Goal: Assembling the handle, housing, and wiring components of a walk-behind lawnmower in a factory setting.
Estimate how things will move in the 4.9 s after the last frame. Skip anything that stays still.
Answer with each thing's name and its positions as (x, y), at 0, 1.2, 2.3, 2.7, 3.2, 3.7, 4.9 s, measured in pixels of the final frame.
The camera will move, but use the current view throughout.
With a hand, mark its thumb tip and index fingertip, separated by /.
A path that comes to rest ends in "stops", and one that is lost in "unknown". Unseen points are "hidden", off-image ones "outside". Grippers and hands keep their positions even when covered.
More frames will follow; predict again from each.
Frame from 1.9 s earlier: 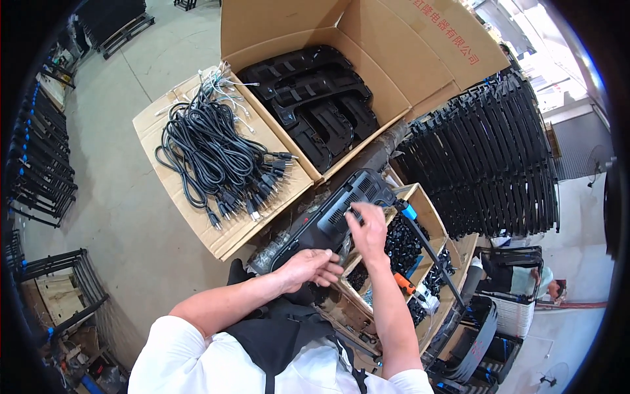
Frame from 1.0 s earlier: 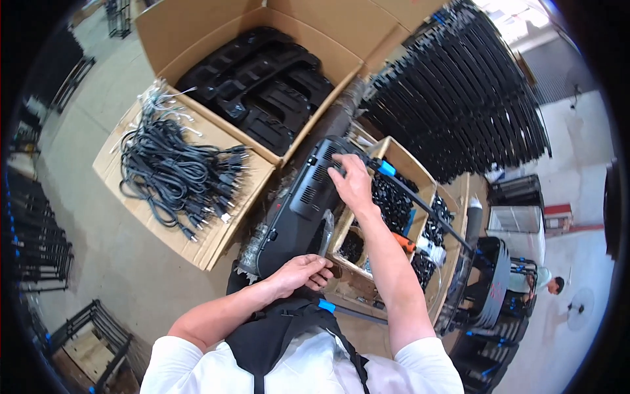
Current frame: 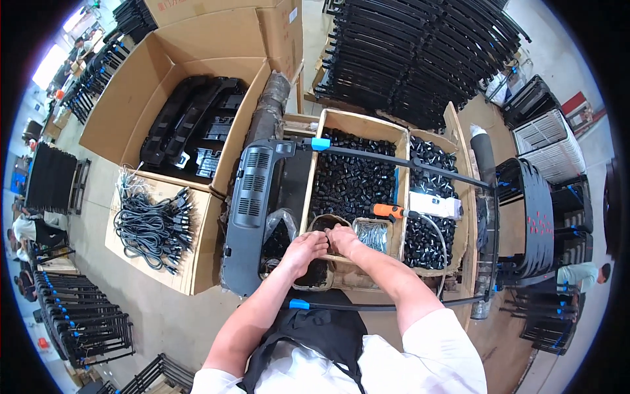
orange pneumatic screwdriver: (388, 211) (388, 211) (377, 201) (342, 210) (324, 196) (275, 153) (252, 136)
handful of small black screws: (326, 235) (330, 237) (302, 234) (294, 224) (283, 217) hidden hidden
left hand: (317, 232)/(325, 234) (331, 223)/(338, 225) (296, 216)/(306, 217) (284, 206)/(294, 208) (274, 200)/(286, 198) (289, 221)/(301, 221) (265, 212)/(274, 213)
right hand: (330, 238)/(330, 233) (371, 226)/(375, 221) (357, 205)/(365, 186) (318, 218)/(327, 191) (297, 204)/(307, 178) (253, 164)/(261, 140) (238, 154)/(241, 139)

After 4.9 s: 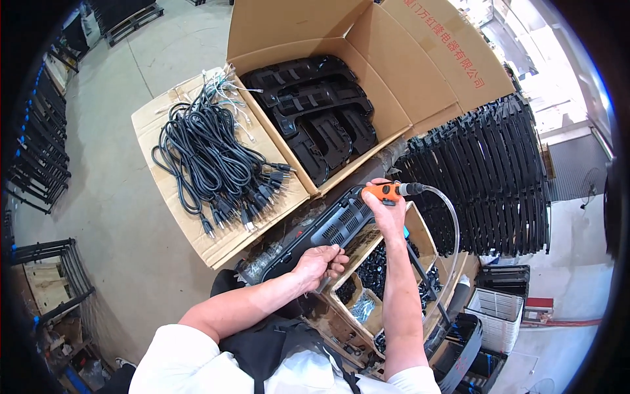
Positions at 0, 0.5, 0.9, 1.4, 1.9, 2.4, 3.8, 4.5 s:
orange pneumatic screwdriver: (386, 192) (398, 236) (395, 249) (390, 233) (383, 215) (380, 201) (351, 279) (334, 263)
handful of small black screws: hidden (331, 240) (332, 240) hidden hidden hidden (302, 281) hidden
left hand: (336, 247)/(342, 253) (331, 223)/(340, 227) (332, 223)/(341, 226) (339, 241)/(346, 247) (337, 271)/(343, 277) (325, 275)/(330, 280) (300, 263)/(313, 267) (295, 280)/(304, 282)
right hand: (366, 194)/(374, 183) (380, 234)/(393, 214) (378, 247)/(391, 228) (373, 229)/(387, 214) (365, 212)/(378, 197) (360, 204)/(370, 191) (330, 280)/(345, 257) (313, 266)/(320, 245)

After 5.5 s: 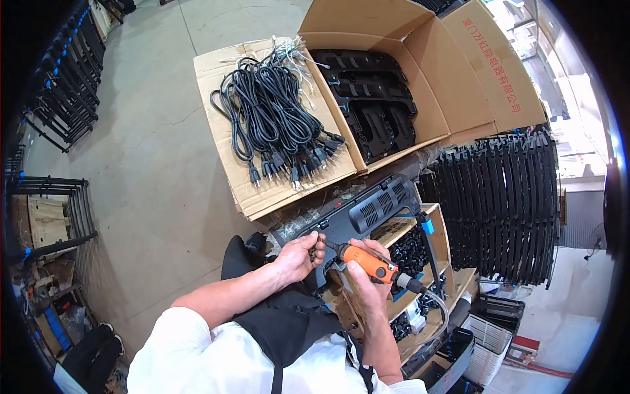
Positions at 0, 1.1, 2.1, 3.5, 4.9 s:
black handle frame with vented housing: (361, 215) (361, 215) (361, 215) (342, 195) (311, 78)
orange pneumatic screwdriver: (371, 264) (355, 253) (385, 379) (340, 312) (340, 312)
handful of small black screws: (313, 253) (316, 259) (372, 274) hidden hidden
left hand: (315, 232)/(322, 239) (320, 242)/(329, 243) (380, 262)/(382, 273) (336, 311)/(316, 302) (252, 285)/(263, 287)
right hand: (351, 265)/(367, 242) (334, 251)/(345, 232) (374, 377)/(387, 372) (332, 358)/(323, 352) (537, 294)/(533, 272)

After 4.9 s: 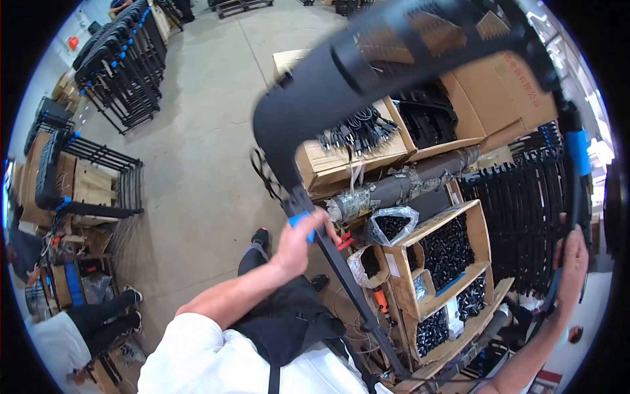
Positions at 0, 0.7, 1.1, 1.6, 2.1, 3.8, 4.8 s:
black handle frame with vented housing: (369, 64) (273, 11) (271, 117) (281, 113) stops
left hand: (316, 213)/(325, 220) (212, 62)/(217, 60) (254, 93)/(255, 86) (256, 94)/(249, 88) (228, 228)/(226, 229) outside outside
right hand: (569, 229)/(562, 216) (342, 227)/(354, 203) (282, 217)/(288, 208) (284, 213)/(292, 213) (294, 291)/(300, 294) (259, 368)/(256, 364) outside

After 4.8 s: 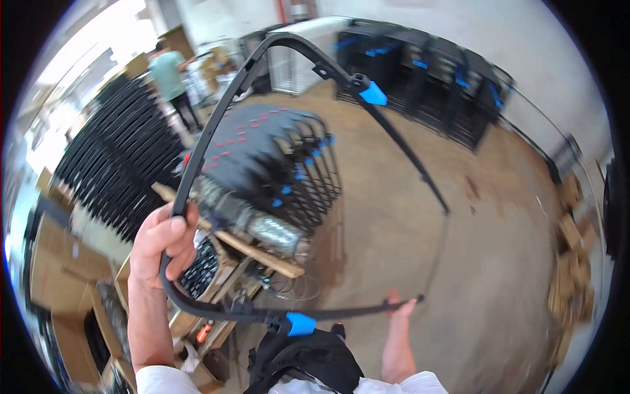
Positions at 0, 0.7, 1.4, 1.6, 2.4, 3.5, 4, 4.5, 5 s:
bare black handle frame with blue clips: (202, 148) (111, 370) (126, 367) (126, 370) (123, 364) stops
black pistol-grip air driver: (262, 280) (262, 280) (262, 280) (262, 280) (280, 257) (287, 268) hidden hidden hidden
left hand: (182, 220)/(194, 225) (141, 382)/(147, 387) (143, 378)/(142, 378) (146, 384)/(141, 384) outside outside outside outside outside
right hand: (416, 300)/(396, 291) (236, 244)/(238, 251) (233, 271)/(231, 270) (236, 282)/(233, 279) (272, 260)/(271, 256) (268, 274)/(274, 266) (241, 288)/(240, 279) (249, 283)/(246, 274) (261, 272)/(259, 263)

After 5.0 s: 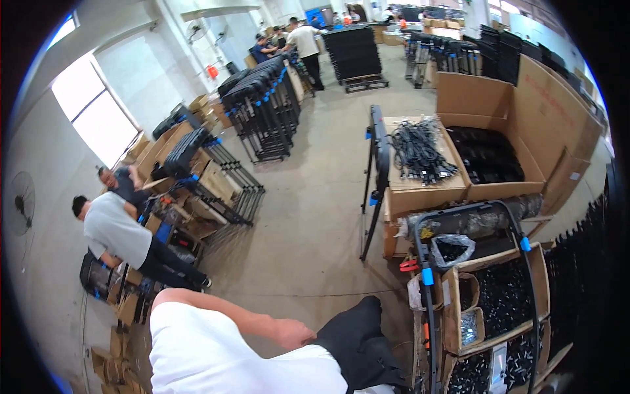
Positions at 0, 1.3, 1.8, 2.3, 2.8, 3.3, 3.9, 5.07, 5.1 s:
left hand: (306, 350)/(312, 343) outside unknown

